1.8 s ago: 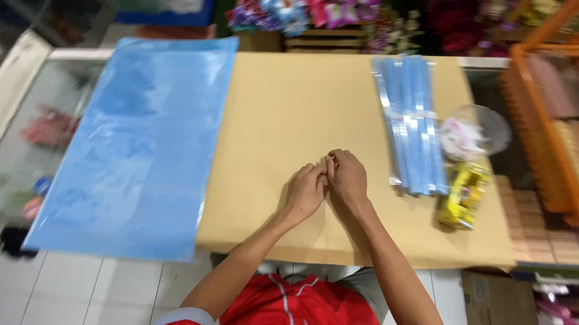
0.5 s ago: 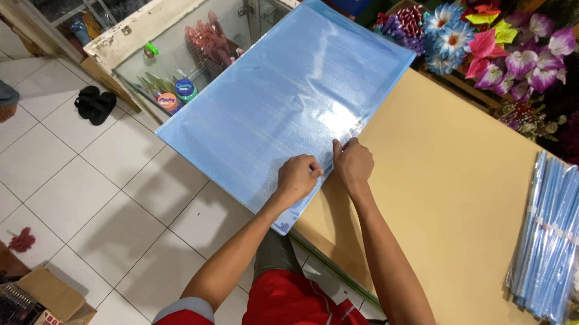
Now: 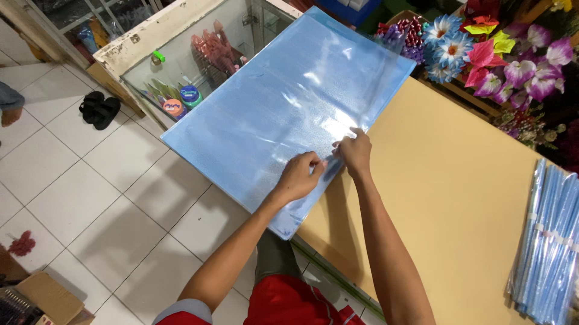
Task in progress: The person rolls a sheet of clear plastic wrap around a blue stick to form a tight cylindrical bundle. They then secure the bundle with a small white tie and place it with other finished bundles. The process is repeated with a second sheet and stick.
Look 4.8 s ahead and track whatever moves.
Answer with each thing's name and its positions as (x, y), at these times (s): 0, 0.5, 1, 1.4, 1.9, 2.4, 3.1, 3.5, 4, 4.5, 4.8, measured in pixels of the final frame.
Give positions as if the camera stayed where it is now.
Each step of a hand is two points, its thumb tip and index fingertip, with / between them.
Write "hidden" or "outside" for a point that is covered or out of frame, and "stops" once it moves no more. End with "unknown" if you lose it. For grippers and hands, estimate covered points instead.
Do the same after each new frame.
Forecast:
clear plastic wrap sheet: (297, 117) (323, 130) (394, 184) (446, 216) (453, 225) (447, 227) (465, 191) (473, 179) (483, 177) (484, 174) (487, 173)
left hand: (322, 165)/(320, 169) (301, 133)/(293, 118) (351, 158)/(348, 142) (384, 184)/(383, 169) (359, 174)/(376, 173) (358, 170)/(375, 172) (378, 162)/(388, 165) (371, 164)/(371, 158) (374, 161)/(375, 151) (394, 161)/(391, 137) (401, 175)/(405, 153)
right hand: (343, 142)/(348, 130) (378, 162)/(378, 151) (451, 220)/(449, 206) (496, 267)/(522, 243) (495, 288)/(500, 259) (477, 278)/(476, 269) (504, 232)/(500, 233) (517, 223)/(532, 228) (496, 228)/(515, 218) (451, 231)/(469, 215) (454, 231)/(469, 219)

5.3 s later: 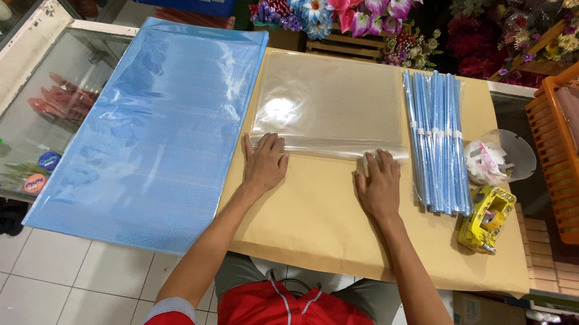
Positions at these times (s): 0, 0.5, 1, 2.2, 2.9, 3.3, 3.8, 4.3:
clear plastic wrap sheet: (329, 107) (328, 106) (327, 106) (331, 106) (340, 112) (374, 98) (349, 145) (347, 132)
left hand: (287, 156)/(283, 143) (286, 155)/(281, 139) (280, 154)/(277, 144) (277, 149)/(278, 138) (289, 152)/(286, 137) (325, 174)/(300, 137) (291, 185)/(296, 181) (278, 147)/(243, 130)
right hand: (357, 172)/(367, 155) (353, 172)/(366, 155) (355, 171)/(367, 155) (334, 155)/(332, 149) (350, 147)/(343, 139) (339, 138)/(344, 132) (348, 188)/(346, 186) (361, 164)/(364, 164)

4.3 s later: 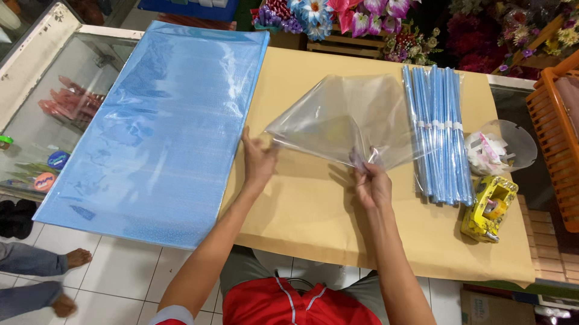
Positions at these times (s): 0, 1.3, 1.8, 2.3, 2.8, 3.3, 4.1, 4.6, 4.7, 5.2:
clear plastic wrap sheet: (348, 125) (340, 137) (338, 146) (335, 128) stops
left hand: (280, 142)/(246, 126) (282, 142)/(275, 119) (305, 198)/(315, 182) (312, 181)/(312, 161) (310, 183)/(310, 162) (305, 185)/(304, 176) (294, 185)/(291, 186) (290, 187)/(289, 188) (289, 187)/(288, 187) (292, 179)/(288, 183)
right hand: (363, 155)/(365, 156) (373, 174)/(370, 168) (360, 188)/(357, 181) (364, 183)/(368, 171) (369, 189)/(370, 176) (373, 192)/(372, 182) (388, 197)/(384, 194) (384, 195)/(385, 193) (385, 197)/(385, 194) (388, 189)/(387, 190)

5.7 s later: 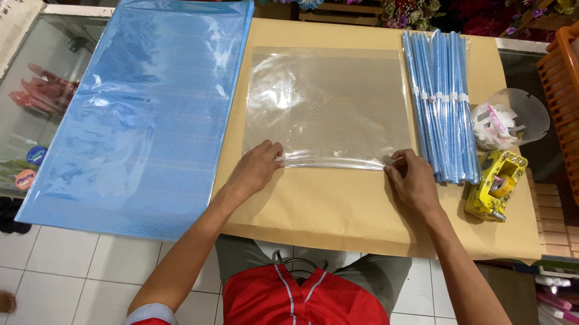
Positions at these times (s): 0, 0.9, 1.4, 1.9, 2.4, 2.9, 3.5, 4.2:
left hand: (282, 164)/(279, 158) (274, 168)/(273, 171) (274, 167)/(275, 165) (271, 157)/(279, 154) (277, 164)/(277, 164) (275, 163)/(276, 161) (271, 155)/(278, 153) (275, 159)/(275, 159)
right hand: (387, 168)/(392, 159) (389, 174)/(387, 169) (387, 170)/(387, 167) (392, 167)/(399, 168) (390, 170)/(384, 170) (389, 169)/(387, 167) (384, 160)/(391, 162) (383, 166)/(384, 165)

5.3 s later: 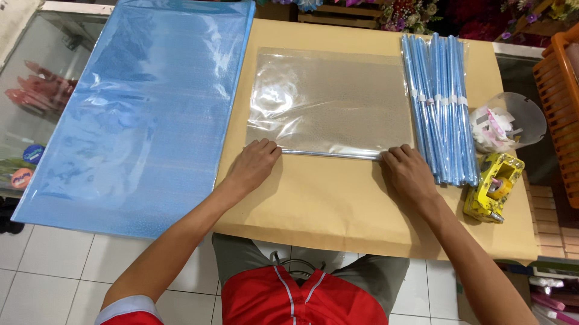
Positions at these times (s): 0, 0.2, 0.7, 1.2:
left hand: (273, 156)/(275, 156) (274, 155)/(275, 153) (276, 154)/(276, 152) (272, 144)/(280, 137)

